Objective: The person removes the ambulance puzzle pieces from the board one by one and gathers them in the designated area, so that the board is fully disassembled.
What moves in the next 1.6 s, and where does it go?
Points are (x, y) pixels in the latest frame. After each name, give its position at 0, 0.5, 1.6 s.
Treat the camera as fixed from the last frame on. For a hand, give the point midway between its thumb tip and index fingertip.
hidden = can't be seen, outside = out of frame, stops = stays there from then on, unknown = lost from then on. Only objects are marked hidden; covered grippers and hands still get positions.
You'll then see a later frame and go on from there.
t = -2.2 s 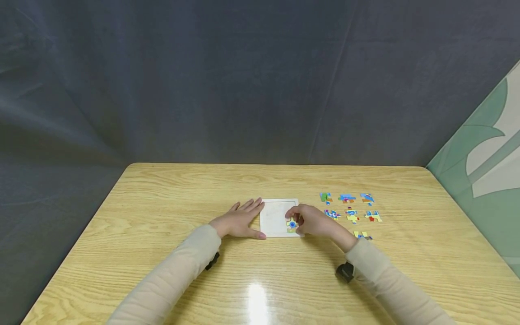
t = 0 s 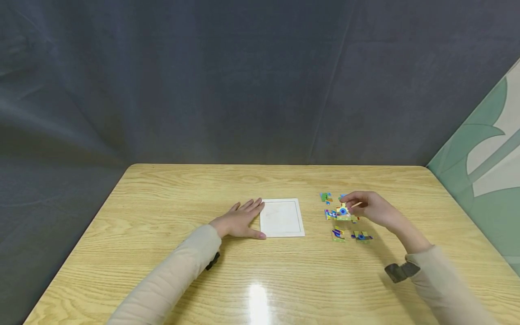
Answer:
yellow jigsaw piece with a blue wheel: (344, 213) (367, 222) (383, 233)
right hand: (351, 206) (373, 216) (390, 228)

